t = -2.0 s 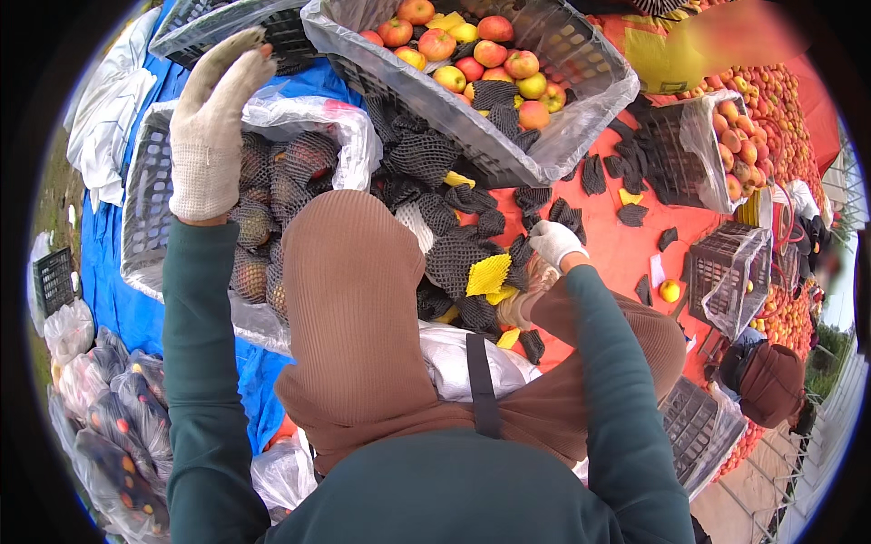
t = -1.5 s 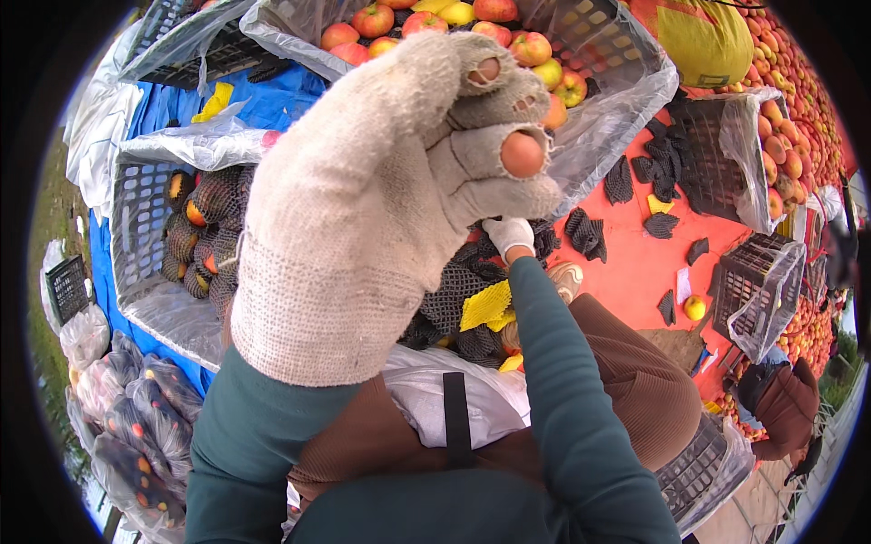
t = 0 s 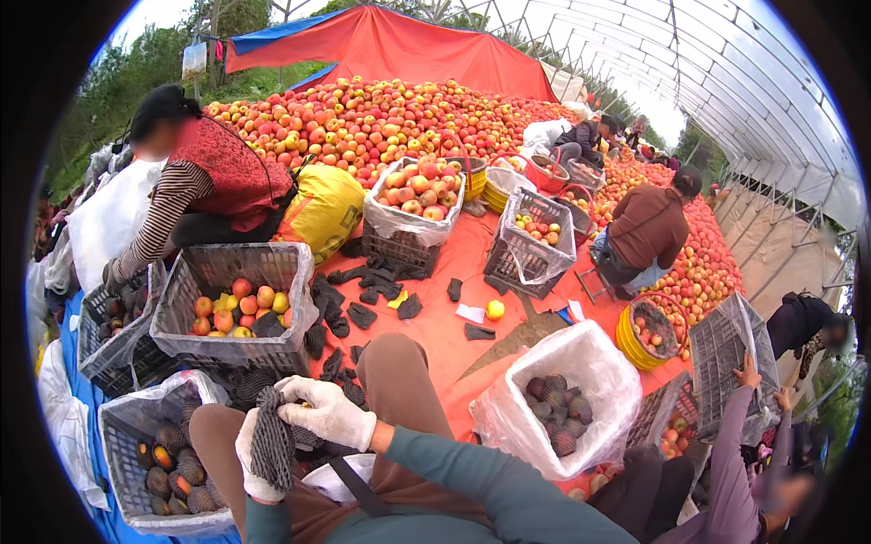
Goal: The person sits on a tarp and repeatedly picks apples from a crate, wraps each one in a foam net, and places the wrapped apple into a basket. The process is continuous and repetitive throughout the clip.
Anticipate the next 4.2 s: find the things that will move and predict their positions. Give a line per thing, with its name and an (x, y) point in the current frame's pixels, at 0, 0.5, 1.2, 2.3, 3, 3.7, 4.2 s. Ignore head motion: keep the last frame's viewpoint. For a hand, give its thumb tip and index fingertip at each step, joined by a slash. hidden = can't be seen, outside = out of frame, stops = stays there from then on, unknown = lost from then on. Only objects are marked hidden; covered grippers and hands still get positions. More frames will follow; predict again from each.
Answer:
black foam net: (272, 442) (321, 427) (292, 324) (215, 328) (218, 410) (181, 433) (148, 454)
red-yellow apple: hidden hidden hidden (236, 330) (222, 431) (179, 431) (147, 455)
left hand: (277, 420)/(277, 405) (295, 461)/(319, 429) (251, 316)/(271, 303) (232, 334)/(244, 332) (224, 437)/(212, 407) (179, 439)/(175, 416) (140, 459)/(141, 459)
right hand: (288, 412)/(281, 399) (294, 386)/(282, 392) (270, 286)/(273, 281) (270, 282)/(268, 297) (254, 406)/(257, 399) (211, 414)/(211, 406) (293, 369)/(292, 367)

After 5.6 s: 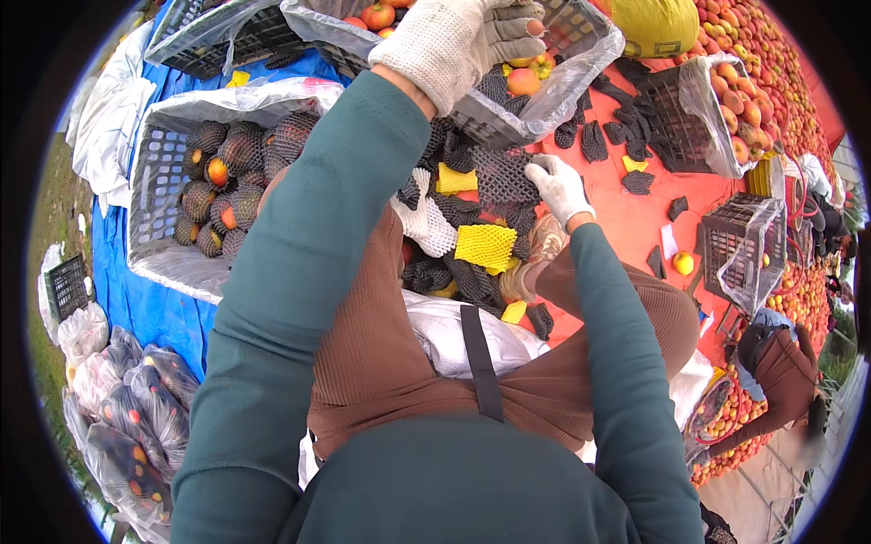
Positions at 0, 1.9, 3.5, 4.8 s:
black foam net: (504, 177) (569, 440) (616, 67) (434, 159)
left hand: outside (509, 458)/(536, 452) (585, 79)/(625, 67) (498, 228)/(544, 157)
right hand: (522, 177)/(529, 173) (612, 370)/(597, 363) (447, 12)/(452, 12) (680, 215)/(638, 180)

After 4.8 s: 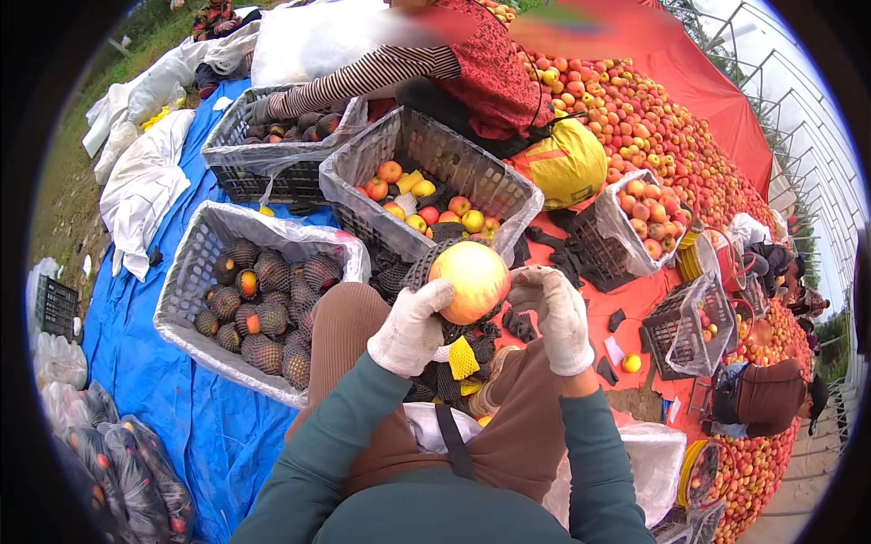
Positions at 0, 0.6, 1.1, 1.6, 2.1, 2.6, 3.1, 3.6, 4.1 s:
black foam net: (426, 268) (480, 406) (431, 421) (398, 387) (239, 329) (241, 336) stops
red-yellow apple: (468, 282) (492, 456) (431, 467) (394, 389) (236, 329) (241, 337) stops
left hand: (452, 285)/(471, 268) (447, 483)/(484, 426) (403, 497)/(445, 424) (400, 407)/(371, 347) (238, 329)/(218, 312) (255, 398)/(252, 389) (325, 512)/(329, 512) (322, 517)/(320, 514) (335, 508)/(317, 495)
right hand: (545, 280)/(523, 273) (464, 446)/(459, 409) (473, 414)/(463, 404) (422, 445)/(425, 440) (457, 406)/(455, 397) (436, 395)/(432, 387) (364, 493)/(358, 481) (355, 507)/(354, 496) (351, 510)/(343, 503)

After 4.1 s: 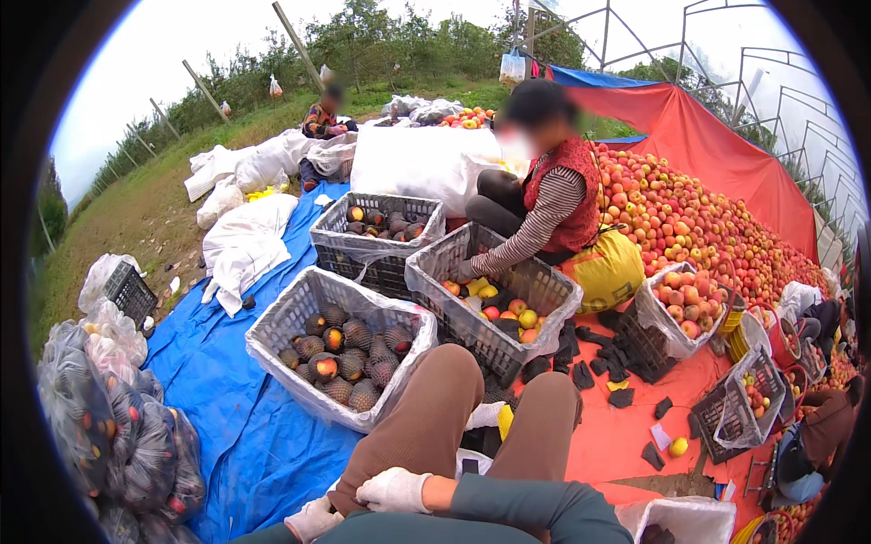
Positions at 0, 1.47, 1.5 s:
left hand: (356, 513)/(344, 503) (350, 526)/(332, 501) (341, 531)/(328, 507)

